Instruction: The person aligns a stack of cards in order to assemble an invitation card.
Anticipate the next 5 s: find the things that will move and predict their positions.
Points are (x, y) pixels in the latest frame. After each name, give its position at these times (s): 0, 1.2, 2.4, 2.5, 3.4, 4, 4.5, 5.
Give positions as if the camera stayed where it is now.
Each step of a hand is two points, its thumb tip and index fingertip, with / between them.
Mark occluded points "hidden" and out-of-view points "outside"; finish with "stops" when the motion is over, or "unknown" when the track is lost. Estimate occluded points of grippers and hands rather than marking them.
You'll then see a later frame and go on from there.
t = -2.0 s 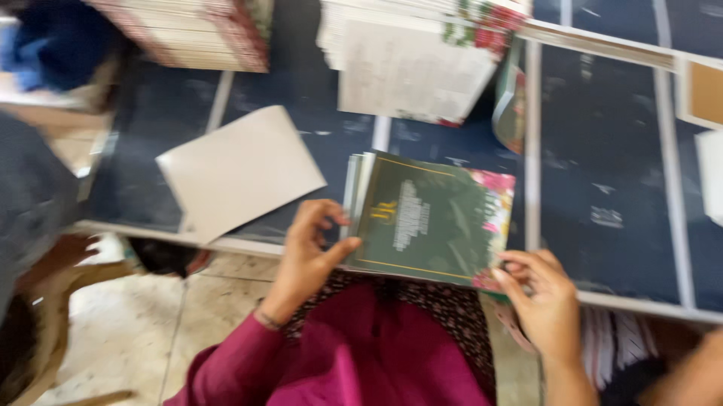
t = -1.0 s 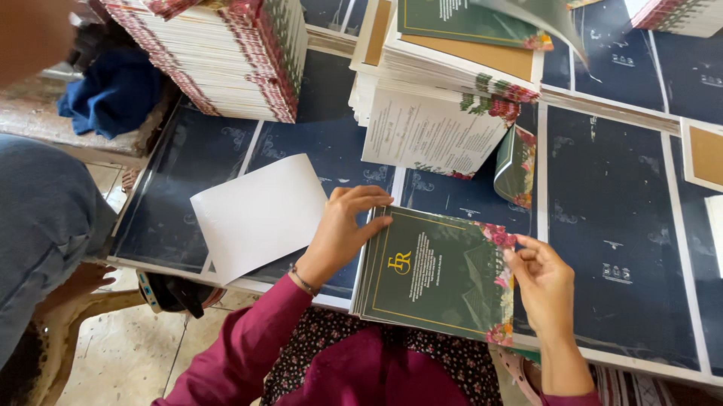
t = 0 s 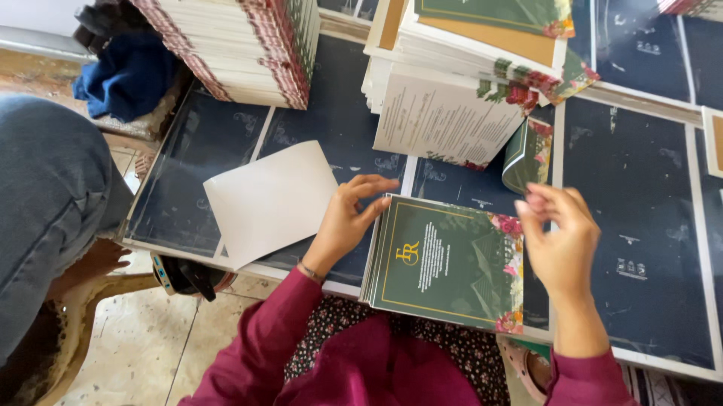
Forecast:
green floral cover sheet with white back: (272, 202) (260, 169) (478, 260) (477, 261) (463, 259) (458, 260) (450, 261) (446, 261)
printed card with brown cardboard back: (450, 118) (440, 173) hidden hidden hidden hidden hidden hidden
left hand: (391, 199)/(399, 186) (254, 198)/(250, 200) (385, 282)/(378, 280) (389, 281)/(380, 281) (388, 288)/(378, 284) (387, 288)/(377, 283) (391, 288)/(393, 252) (390, 250)/(393, 211)
right hand: (520, 204)/(529, 187) (503, 198)/(485, 193) (544, 306)/(556, 302) (543, 305)/(555, 302) (515, 296)/(533, 292) (509, 301)/(526, 296) (519, 306)/(515, 261) (507, 292)/(510, 263)

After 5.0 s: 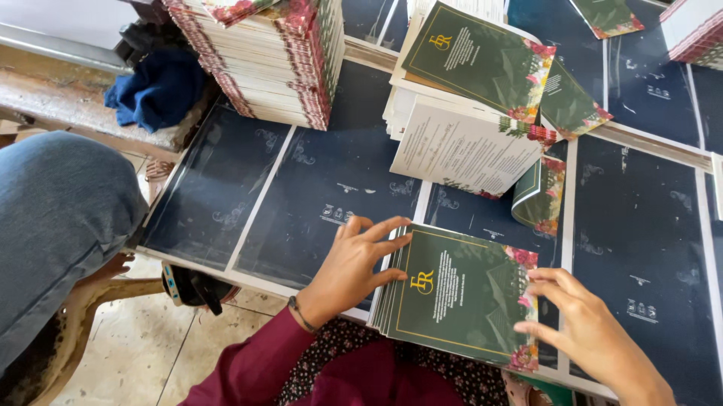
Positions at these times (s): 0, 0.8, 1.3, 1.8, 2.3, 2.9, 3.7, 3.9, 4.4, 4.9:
green floral cover sheet with white back: (540, 194) (540, 194) (540, 194) (537, 184) (527, 241) (462, 276) (463, 263) (567, 246) (479, 283) (480, 279)
green floral cover sheet with white back: hidden hidden hidden hidden hidden hidden (423, 299) (366, 222) (288, 204) (288, 204)
printed card with brown cardboard back: (465, 147) (458, 145) (497, 255) (470, 296) (470, 296) (470, 296) (470, 296) (470, 296) hidden hidden
left hand: (405, 277)/(411, 238) (404, 272)/(410, 237) (378, 263)/(391, 238) (375, 265)/(385, 253) (424, 303)/(436, 298) (419, 337)/(411, 322) (409, 316)/(405, 317) (288, 246)/(288, 248) (273, 227)/(255, 209) (423, 291)/(409, 298)
right hand: (518, 327)/(523, 298) (494, 144)/(502, 128) (525, 307)/(531, 285) (532, 194)/(551, 183) (505, 330)/(498, 329) (448, 344)/(441, 344) (487, 323)/(481, 313) (680, 315)/(695, 309) (433, 345)/(459, 296) (547, 327)/(550, 317)

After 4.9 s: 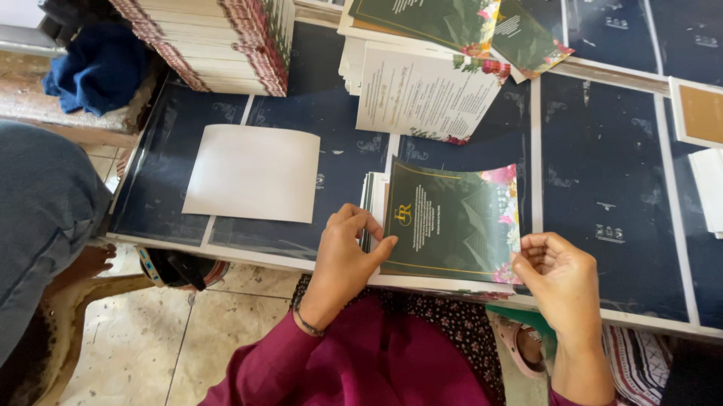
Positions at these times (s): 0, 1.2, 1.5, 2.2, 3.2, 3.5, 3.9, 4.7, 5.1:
green floral cover sheet with white back: (452, 223) (451, 232) (440, 234) (434, 229) (438, 237) (441, 239) (441, 239) hidden hidden
green floral cover sheet with white back: (253, 173) (253, 173) (253, 173) (253, 173) (253, 173) (252, 171) (251, 168) (245, 146) (300, 218)
printed card with brown cardboard back: (427, 94) (427, 94) (427, 94) (427, 94) (427, 94) (411, 94) (411, 95) (432, 232) (418, 238)
left hand: (393, 237)/(380, 245) (386, 262)/(370, 259) (382, 263)/(367, 258) (378, 258)/(374, 227) (378, 216)/(378, 193) (267, 206)/(268, 186) (259, 213)/(259, 211) (247, 181)/(248, 178) (297, 170)/(292, 160)
right hand: (515, 257)/(517, 247) (514, 269)/(528, 258) (504, 270)/(515, 257) (502, 265)/(503, 246) (468, 123)/(470, 103) (457, 89)/(462, 68) (458, 84)/(465, 67) (455, 288)/(464, 259) (429, 227)/(442, 203)

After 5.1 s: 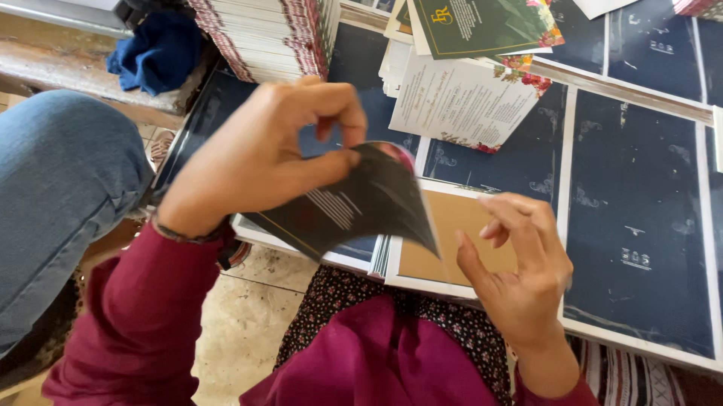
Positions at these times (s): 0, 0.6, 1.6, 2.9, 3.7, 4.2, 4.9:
green floral cover sheet with white back: (345, 205) (502, 223) (480, 241) (458, 240) (459, 237) (459, 237) hidden
printed card with brown cardboard back: (463, 101) (463, 101) (463, 101) (463, 101) (463, 101) (458, 100) (470, 239)
left hand: (348, 159)/(346, 149) (420, 174)/(388, 137) (396, 256)/(391, 251) (398, 255)/(401, 200) (411, 296)/(406, 219) (398, 234)/(392, 190) (430, 52)/(429, 59)
right hand: (463, 228)/(479, 205) (572, 278)/(583, 275) (545, 290)/(554, 284) (531, 284)/(519, 243) (517, 133)/(522, 114) (504, 103)/(512, 78) (467, 322)/(487, 277)

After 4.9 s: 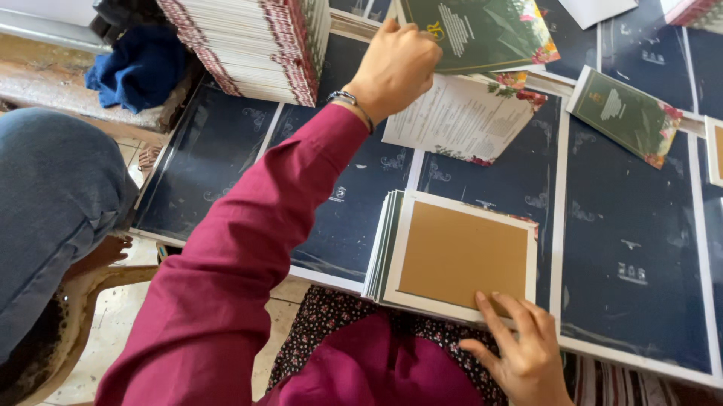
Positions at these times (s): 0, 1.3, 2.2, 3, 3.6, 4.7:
green floral cover sheet with white back: (474, 32) (193, 76) (503, 243) (468, 258) (464, 258) (462, 259)
left hand: (421, 64)/(419, 71) (85, 76)/(103, 79) (400, 267)/(375, 240) (393, 273)/(386, 269) (390, 280)/(380, 274) (395, 277)/(400, 239)
right hand: (461, 344)/(481, 298) (327, 250)/(313, 244) (546, 319)/(556, 304) (525, 322)/(554, 316) (527, 327)/(544, 309) (528, 327)/(523, 283)

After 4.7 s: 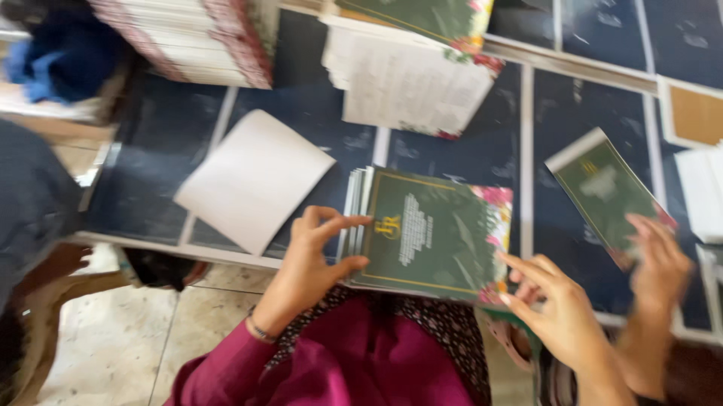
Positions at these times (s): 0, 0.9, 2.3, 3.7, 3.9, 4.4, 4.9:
green floral cover sheet with white back: (255, 180) (255, 180) (251, 170) (456, 233) (449, 233) (446, 233) (434, 233)
left hand: (368, 260)/(369, 221) (367, 229)/(373, 184) (280, 219)/(267, 203) (365, 259)/(353, 259) (366, 251)/(356, 255) (367, 256)/(356, 253) (363, 259)/(352, 252)
right hand: (504, 298)/(497, 256) (497, 263)/(492, 218) (463, 98)/(457, 80) (535, 277)/(539, 274) (527, 278)/(529, 272) (516, 279)/(521, 272) (498, 274)/(505, 271)

